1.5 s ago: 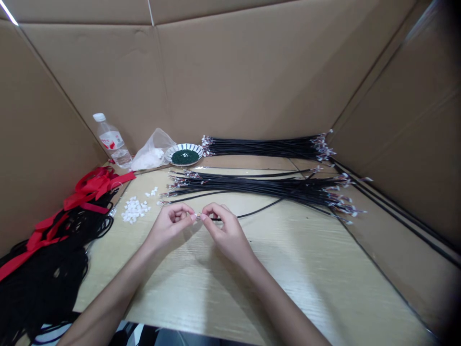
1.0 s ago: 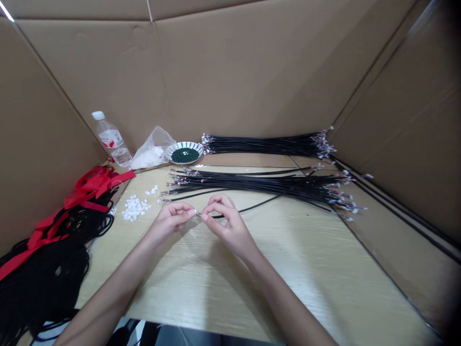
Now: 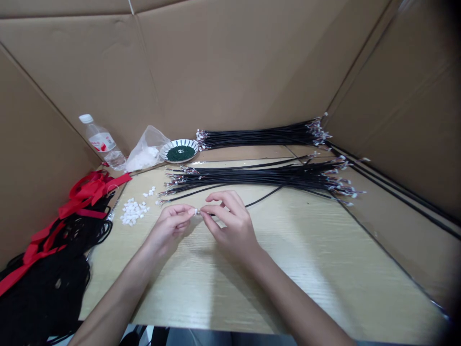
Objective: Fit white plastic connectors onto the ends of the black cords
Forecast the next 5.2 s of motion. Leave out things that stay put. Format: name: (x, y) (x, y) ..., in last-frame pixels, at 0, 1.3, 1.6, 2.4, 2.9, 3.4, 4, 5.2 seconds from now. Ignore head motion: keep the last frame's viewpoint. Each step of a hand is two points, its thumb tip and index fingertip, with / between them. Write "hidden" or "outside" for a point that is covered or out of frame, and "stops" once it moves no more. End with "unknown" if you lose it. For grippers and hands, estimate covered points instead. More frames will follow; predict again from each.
right hand: (206, 211)/(199, 215) (205, 218)/(203, 225) (204, 217)/(203, 223) (208, 213)/(205, 220) (209, 213)/(207, 221) (206, 213)/(205, 222) (207, 213)/(203, 223) (208, 213)/(202, 217)

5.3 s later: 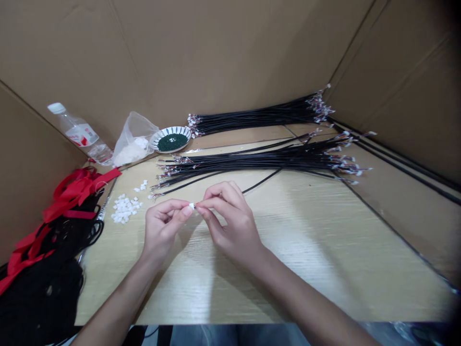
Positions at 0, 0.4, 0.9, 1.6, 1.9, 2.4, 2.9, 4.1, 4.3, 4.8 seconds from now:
white plastic connector: (192, 206) (191, 203) (186, 199) (188, 197) (189, 200) (189, 202) (188, 199) (190, 202) stops
left hand: (190, 207)/(191, 209) (191, 204)/(191, 207) (187, 198)/(188, 208) (192, 203)/(192, 206) (196, 206)/(193, 210) (187, 199)/(188, 211) (188, 197)/(191, 204) (189, 201)/(192, 206) stops
right hand: (203, 206)/(196, 212) (202, 204)/(195, 209) (205, 204)/(200, 198) (206, 199)/(202, 204) (204, 201)/(202, 205) (203, 202)/(201, 208) (205, 201)/(201, 207) (203, 199)/(202, 207) stops

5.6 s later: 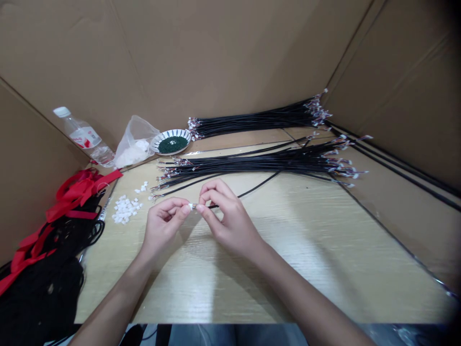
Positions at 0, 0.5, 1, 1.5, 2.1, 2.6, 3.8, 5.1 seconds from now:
black cord: (265, 182) (265, 183) (265, 181) (268, 180) (267, 181) (267, 182) (268, 182) (275, 189)
white plastic connector: (191, 207) (192, 207) (193, 207) (193, 208) (193, 207) (192, 207) (195, 210) (199, 218)
left hand: (192, 206)/(190, 209) (192, 207)/(192, 211) (193, 207)/(192, 210) (194, 206)/(193, 211) (194, 206)/(193, 211) (191, 205)/(191, 211) (195, 207)/(194, 213) (200, 215)/(198, 221)
right hand: (201, 205)/(201, 211) (201, 205)/(200, 213) (199, 206)/(197, 208) (200, 201)/(202, 208) (202, 205)/(202, 215) (199, 208)/(202, 213) (202, 213)/(202, 217) (205, 228)/(204, 227)

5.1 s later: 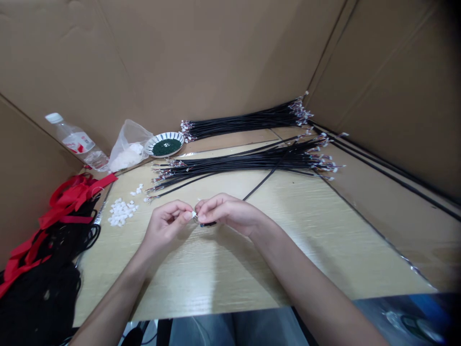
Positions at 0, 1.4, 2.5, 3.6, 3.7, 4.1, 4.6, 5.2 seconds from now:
white plastic connector: (194, 214) (194, 211) (179, 203) (181, 210) (181, 211) (176, 206) (170, 206) (154, 199)
left hand: (194, 211)/(193, 218) (192, 211)/(192, 215) (182, 199)/(181, 206) (185, 200)/(186, 210) (184, 200)/(185, 211) (176, 195)/(179, 205) (170, 198)/(171, 207) (154, 194)/(155, 204)
right hand: (199, 223)/(198, 222) (196, 218)/(198, 219) (191, 207)/(184, 204) (193, 205)/(184, 203) (192, 205)/(184, 204) (198, 199)/(202, 203) (199, 203)/(207, 203) (251, 171)/(233, 160)

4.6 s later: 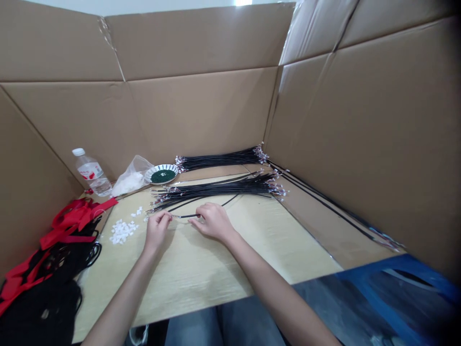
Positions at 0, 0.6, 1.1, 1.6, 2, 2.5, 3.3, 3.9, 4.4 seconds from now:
black cord: (230, 200) (235, 196) (222, 207) (223, 211) (231, 220) (237, 227) stops
white plastic connector: (173, 217) (159, 214) (163, 220) (163, 224) (169, 229) (168, 236) (166, 240) stops
black cord: (194, 199) (194, 199) (194, 199) (194, 199) (194, 199) (194, 199) (199, 198) (220, 203) (220, 197)
left hand: (171, 214)/(171, 222) (156, 212)/(157, 220) (161, 216)/(161, 227) (160, 219)/(159, 226) (164, 222)/(163, 234) (167, 224)/(167, 234) (159, 217)/(161, 219) (158, 208)/(158, 212) (149, 205)/(151, 211)
right hand: (192, 218)/(198, 219) (228, 194)/(216, 186) (225, 207)/(221, 209) (226, 212)/(221, 211) (216, 230)/(207, 225) (204, 238)/(201, 239) (201, 227)/(198, 229) (207, 209)/(205, 209) (212, 202)/(202, 199)

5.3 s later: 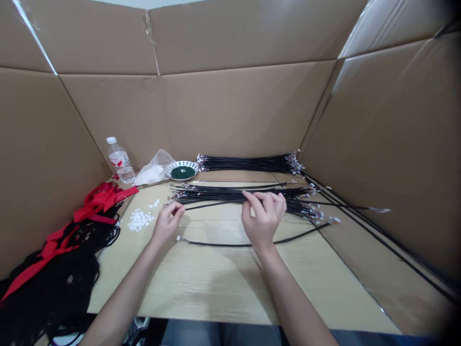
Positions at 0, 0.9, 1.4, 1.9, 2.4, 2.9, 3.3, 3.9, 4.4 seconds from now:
black cord: (263, 200) (246, 205) (253, 214) (260, 215) (268, 214) (266, 213) (259, 213) (253, 213) (254, 213)
white plastic connector: hidden hidden hidden hidden hidden (182, 210) (195, 219) (195, 221) (197, 223)
left hand: (184, 207)/(183, 213) (191, 217)/(192, 234) (186, 209)/(187, 221) unknown
right hand: (249, 201)/(240, 194) (223, 213)/(213, 212) (199, 232)/(193, 233) (207, 222)/(200, 222) (223, 208)/(215, 210) (215, 218)/(208, 219) (208, 221)/(204, 222) (205, 224)/(202, 226) (204, 225)/(204, 230)

